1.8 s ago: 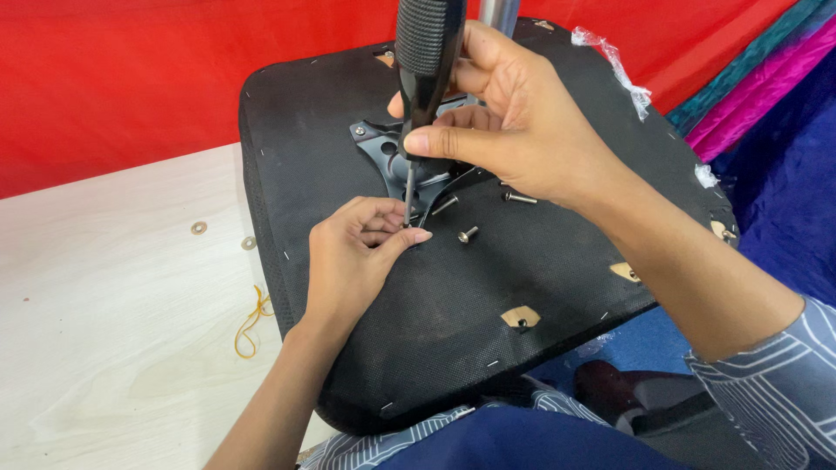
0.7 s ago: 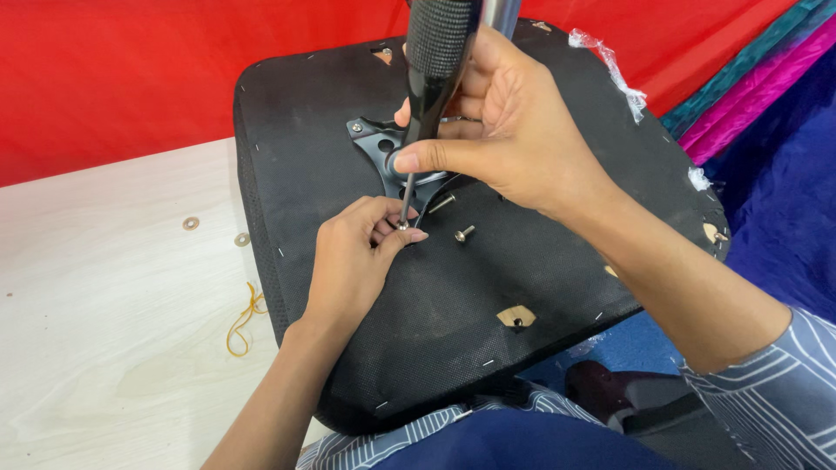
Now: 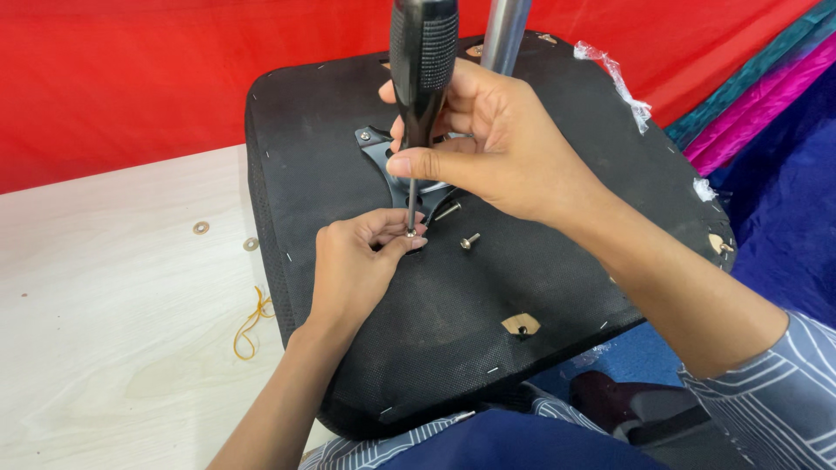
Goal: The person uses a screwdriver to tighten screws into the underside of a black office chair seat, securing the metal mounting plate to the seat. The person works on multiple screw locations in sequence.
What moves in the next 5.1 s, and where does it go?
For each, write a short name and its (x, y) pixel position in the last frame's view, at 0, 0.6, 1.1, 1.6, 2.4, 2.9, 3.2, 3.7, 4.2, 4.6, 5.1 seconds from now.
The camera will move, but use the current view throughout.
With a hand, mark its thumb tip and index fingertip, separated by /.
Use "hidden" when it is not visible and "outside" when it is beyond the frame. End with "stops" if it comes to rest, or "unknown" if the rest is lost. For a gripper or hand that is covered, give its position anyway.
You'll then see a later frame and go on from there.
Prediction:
black-handled screwdriver: (421, 99) (450, 86) (448, 86) (448, 82) (428, 86) (429, 94) (430, 105) (432, 108) (443, 79) (423, 91) (453, 95)
left hand: (416, 237)/(418, 216) (417, 245)/(421, 211) (419, 244)/(416, 220) (420, 241)/(409, 217) (418, 234)/(421, 211) (425, 240)/(414, 215) (419, 236)/(413, 219) (414, 234)/(421, 214) (414, 240)/(419, 223) (420, 239)/(411, 205) (409, 235)/(403, 206)
right hand: (405, 171)/(393, 91) (428, 154)/(420, 76) (419, 157)/(421, 94) (419, 151)/(407, 69) (421, 149)/(396, 75) (432, 158)/(404, 96) (426, 167)/(404, 93) (415, 174)/(424, 107) (437, 137)/(413, 66) (420, 153)/(420, 125) (424, 146)/(415, 67)

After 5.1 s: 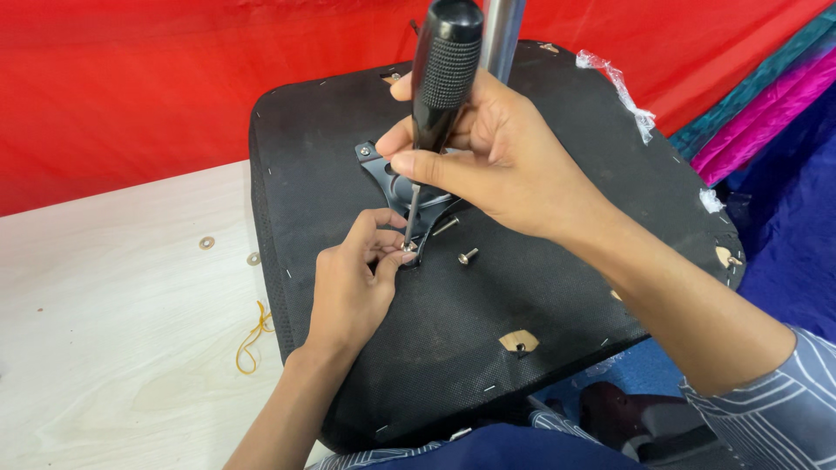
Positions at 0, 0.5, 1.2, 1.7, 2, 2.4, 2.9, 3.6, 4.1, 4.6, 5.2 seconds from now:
black-handled screwdriver: (436, 115) (405, 139) (415, 113) (412, 122) (393, 141) (411, 114) (405, 126) (396, 133) (401, 142) (407, 115) (406, 126)
left hand: (405, 250)/(397, 221) (417, 252)/(403, 231) (404, 251)/(406, 226) (416, 248)/(400, 226) (412, 248)/(404, 223) (421, 243)/(411, 229) (429, 252)/(411, 233) (420, 244)/(412, 230) (422, 250)/(412, 221) (415, 244)/(417, 225) (412, 242)/(420, 223)
right hand: (409, 166)/(398, 88) (397, 198)/(389, 157) (404, 178)/(381, 98) (412, 177)/(386, 108) (387, 207)/(392, 164) (394, 183)/(379, 120) (390, 200)/(396, 161) (384, 197)/(376, 144) (386, 205)/(381, 162) (408, 175)/(379, 102) (388, 187)/(371, 123)

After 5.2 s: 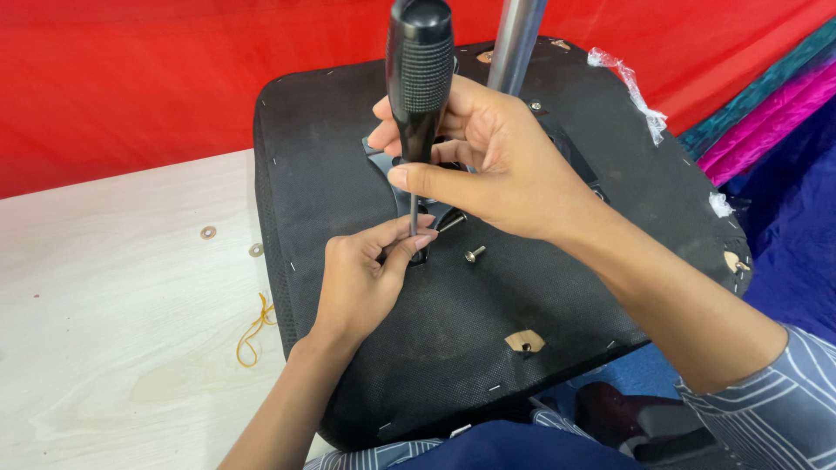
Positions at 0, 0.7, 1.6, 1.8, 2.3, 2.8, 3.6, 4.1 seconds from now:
black-handled screwdriver: (418, 117) (432, 118) (408, 114) (407, 132) (412, 109) (416, 125) (408, 111) (407, 116)
right hand: (400, 179)/(385, 113) (406, 178)/(387, 101) (405, 176)/(385, 93) (401, 197)/(395, 130) (406, 179)/(397, 113) (403, 187)/(387, 122) (400, 182)/(388, 113) (406, 185)/(387, 126)

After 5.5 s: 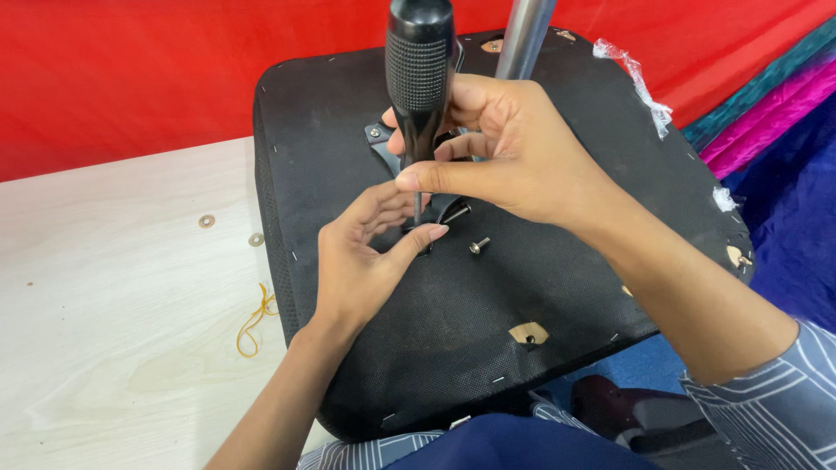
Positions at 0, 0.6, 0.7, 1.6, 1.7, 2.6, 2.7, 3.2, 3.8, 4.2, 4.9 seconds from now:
black-handled screwdriver: (419, 117) (418, 108) (423, 114) (423, 98) (427, 100) (418, 101) (424, 104) (413, 102) (406, 115) (433, 122) (418, 110)
left hand: (434, 230)/(414, 187) (435, 235)/(428, 206) (426, 228)/(427, 208) (430, 228)/(423, 195) (426, 228)/(423, 205) (419, 226)/(427, 203) (422, 224)/(426, 199) (421, 222)/(427, 200) (422, 223)/(430, 204) stops
right hand: (411, 180)/(393, 124) (417, 173)/(398, 85) (410, 181)/(397, 110) (419, 164)/(403, 72) (417, 168)/(404, 76) (414, 165)/(398, 77) (413, 170)/(400, 73) (416, 168)/(392, 94) (419, 171)/(385, 105) (414, 187)/(398, 132) (419, 179)/(388, 104)

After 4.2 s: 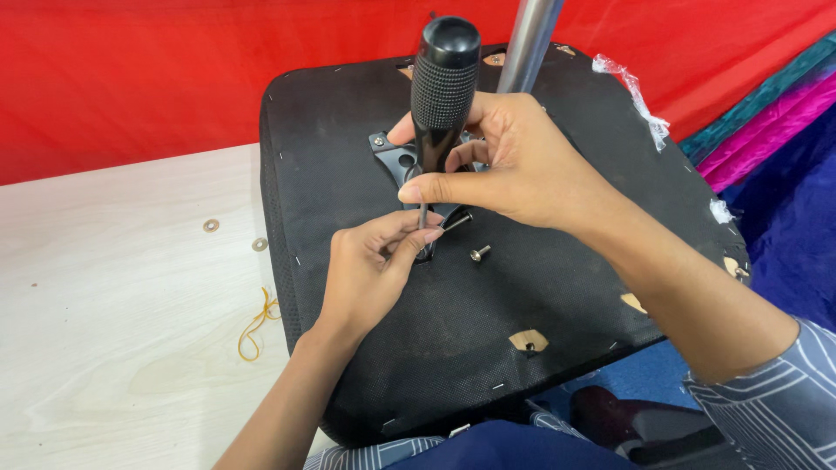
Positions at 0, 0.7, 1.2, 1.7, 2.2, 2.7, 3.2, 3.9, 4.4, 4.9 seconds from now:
black-handled screwdriver: (438, 133) (424, 122) (413, 113) (434, 131) (434, 122) (439, 122) (447, 123) (440, 118) (424, 122) (426, 110)
left hand: (430, 233)/(436, 218) (429, 235)/(432, 218) (427, 235)/(429, 218) (426, 236)/(433, 216) (425, 236)/(430, 213) (422, 234)/(430, 207) (400, 208)/(400, 180) (422, 232)/(427, 212) (422, 229)/(419, 208) (431, 241)/(426, 208)
right hand: (419, 196)/(404, 142) (424, 188)/(396, 116) (436, 179)/(415, 86) (426, 189)/(402, 103) (432, 182)/(408, 98) (426, 188)/(406, 83) (422, 187)/(415, 122) (431, 189)/(413, 101) (404, 185)/(408, 120) (422, 170)/(402, 88)

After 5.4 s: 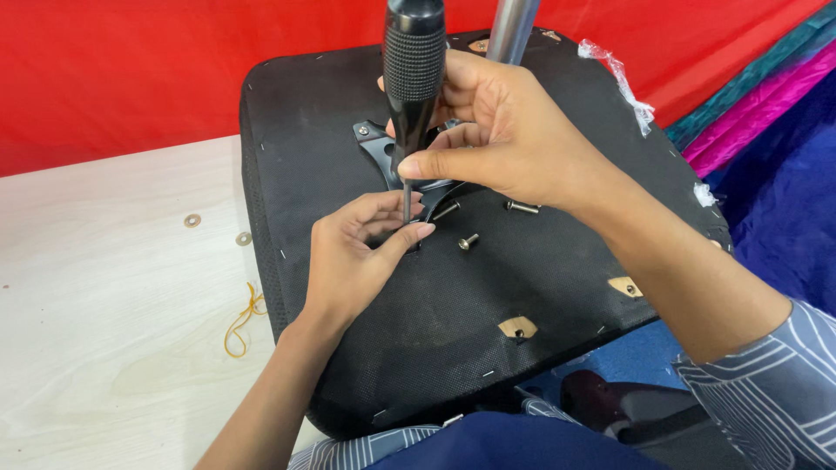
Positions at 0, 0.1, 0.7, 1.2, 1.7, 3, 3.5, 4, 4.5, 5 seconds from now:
black-handled screwdriver: (411, 107) (423, 112) (410, 105) (400, 106) (396, 114) (405, 112) (418, 123) (412, 119) (412, 112) (419, 106)
right hand: (411, 173)/(386, 81) (416, 179)/(395, 81) (408, 160)/(381, 70) (420, 163)/(394, 82) (407, 171)/(381, 93) (405, 179)/(383, 88) (409, 186)/(392, 115) (409, 170)/(388, 105) (414, 173)/(391, 99) (416, 161)/(391, 76)

